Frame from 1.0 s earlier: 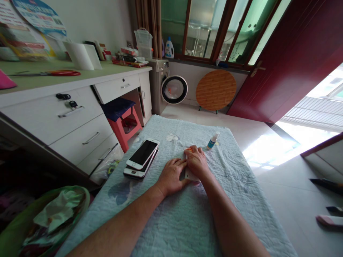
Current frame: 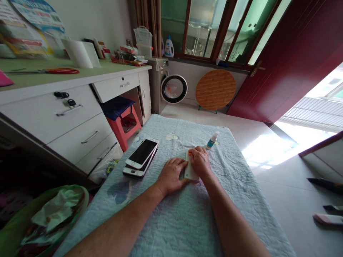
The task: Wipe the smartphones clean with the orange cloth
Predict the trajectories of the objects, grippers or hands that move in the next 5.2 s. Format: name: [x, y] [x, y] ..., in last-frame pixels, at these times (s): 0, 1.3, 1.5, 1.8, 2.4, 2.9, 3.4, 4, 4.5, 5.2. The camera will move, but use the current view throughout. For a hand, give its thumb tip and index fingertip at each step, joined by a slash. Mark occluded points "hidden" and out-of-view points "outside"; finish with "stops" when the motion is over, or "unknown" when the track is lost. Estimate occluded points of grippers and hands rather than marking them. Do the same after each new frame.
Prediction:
orange cloth: [192, 156] [200, 157] [198, 159] [194, 163] [194, 161] [193, 168] [193, 176] [197, 162] [202, 180] [199, 166]
right hand: [192, 154]/[188, 153] [201, 157]/[199, 158] [198, 156]/[195, 157] [194, 165]/[189, 165] [194, 161]/[190, 161] [189, 169]/[183, 172] [192, 178]/[188, 179] [195, 162]/[193, 162] [198, 182]/[194, 184] [198, 165]/[196, 165]

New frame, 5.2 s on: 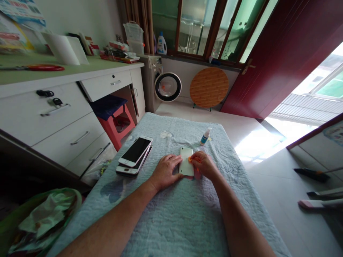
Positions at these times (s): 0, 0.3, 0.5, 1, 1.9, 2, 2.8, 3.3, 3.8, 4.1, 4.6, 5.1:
orange cloth: [193, 161] [196, 172] [196, 173] [191, 173] [188, 179] [188, 179] [188, 179] [193, 182] [192, 179] [194, 177] [196, 173] [199, 170]
left hand: [184, 176]/[184, 160] [184, 175]/[184, 160] [182, 170]/[184, 160] stops
right hand: [192, 161]/[190, 161] [195, 175]/[192, 174] [194, 177]/[192, 175] [189, 174]/[187, 174] [183, 175]/[178, 177] [183, 175]/[179, 177] [182, 174]/[181, 175] [188, 175]/[187, 179] [189, 175]/[189, 177] [179, 173]/[177, 174] [192, 175]/[192, 177] [201, 166]/[196, 165]

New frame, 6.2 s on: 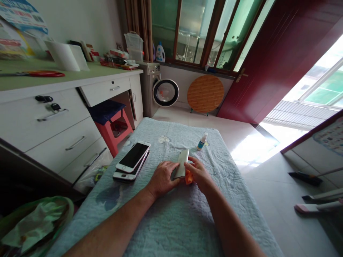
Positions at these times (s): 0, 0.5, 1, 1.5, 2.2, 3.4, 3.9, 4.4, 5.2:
orange cloth: [189, 177] [187, 177] [187, 179] [187, 178] [191, 185] hidden [188, 184] [215, 178] [218, 183]
small white smartphone: [181, 164] [181, 162] [181, 162] [178, 165] [181, 168] [190, 159] [188, 153] [221, 158] [220, 163]
left hand: [186, 180]/[182, 165] [186, 179]/[184, 166] [184, 176]/[182, 163] [173, 167]/[176, 159] [173, 171]/[177, 164] [174, 172]/[177, 158] [185, 182]/[179, 154] [182, 180]/[184, 163] [180, 180]/[184, 166]
right hand: [185, 163]/[183, 159] [181, 164]/[182, 158] [181, 164]/[181, 161] [188, 173]/[184, 169] [191, 172]/[190, 176] [190, 167]/[196, 148] [187, 162]/[196, 145] [223, 162]/[227, 156] [217, 167]/[227, 156]

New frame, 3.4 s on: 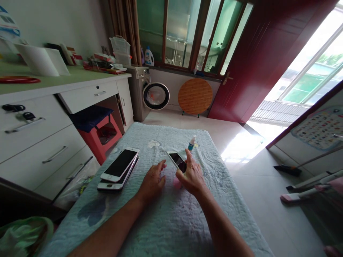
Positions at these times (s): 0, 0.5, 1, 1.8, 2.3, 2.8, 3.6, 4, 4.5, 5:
orange cloth: hidden [177, 187] [205, 178] [208, 183] [209, 184] [209, 184] [204, 189] [184, 187] [181, 186] [183, 178]
small white smartphone: [178, 162] [175, 157] [209, 158] [209, 163] stops
white smartphone with black screen: [121, 164] [121, 164] [121, 164] [121, 164] [121, 164] [121, 164] [121, 164] [121, 164] [125, 161] [127, 160]
left hand: [164, 176]/[167, 162] [175, 185]/[169, 158] [172, 184]/[173, 166] [170, 184]/[174, 169] [170, 184]/[175, 170] [170, 184]/[174, 171] [169, 179]/[174, 169] [151, 162]/[151, 151] [132, 165]/[123, 154] [132, 164]/[120, 148]
right hand: [179, 170]/[185, 151] [175, 166]/[184, 148] [211, 162]/[215, 156] [207, 167]/[216, 156] [205, 166]/[216, 156] [205, 168]/[215, 161] [199, 164]/[201, 159] [189, 173]/[188, 165] [184, 178]/[184, 177] [186, 176]/[185, 169]

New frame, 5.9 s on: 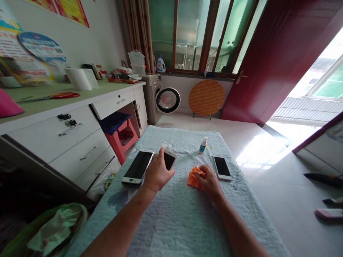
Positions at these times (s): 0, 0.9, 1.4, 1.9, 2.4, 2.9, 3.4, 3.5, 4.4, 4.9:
orange cloth: [195, 178] [194, 172] [185, 171] [182, 178] [187, 171] [189, 171] [186, 175] [186, 175] [184, 162] [182, 159]
white smartphone with black screen: [167, 161] [181, 179] [184, 179] [184, 176] [186, 173] [186, 173] [183, 176] stops
left hand: [169, 167]/[163, 149] [179, 197]/[180, 171] [186, 194]/[179, 172] [187, 191]/[181, 174] [184, 186]/[184, 174] [183, 186]/[183, 174] [185, 192]/[184, 177] stops
right hand: [196, 173]/[197, 174] [194, 171]/[190, 167] [187, 176]/[182, 172] [187, 180]/[181, 179] [189, 176]/[185, 174] [193, 175]/[187, 172] [191, 180]/[185, 178] [191, 179]/[185, 177] [187, 165]/[184, 164] [185, 162]/[181, 160]

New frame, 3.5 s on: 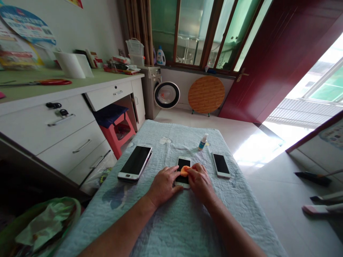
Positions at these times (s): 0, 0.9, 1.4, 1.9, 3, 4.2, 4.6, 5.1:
orange cloth: [185, 171] [183, 158] [181, 155] [183, 155] [182, 155] [187, 176] [187, 181] [184, 160]
right hand: [190, 175]/[184, 173] [187, 161]/[183, 160] [184, 158]/[180, 156] [186, 157]/[183, 155] [185, 157]/[182, 154] [188, 177]/[193, 185] [186, 179]/[191, 185] [186, 163]/[182, 162]

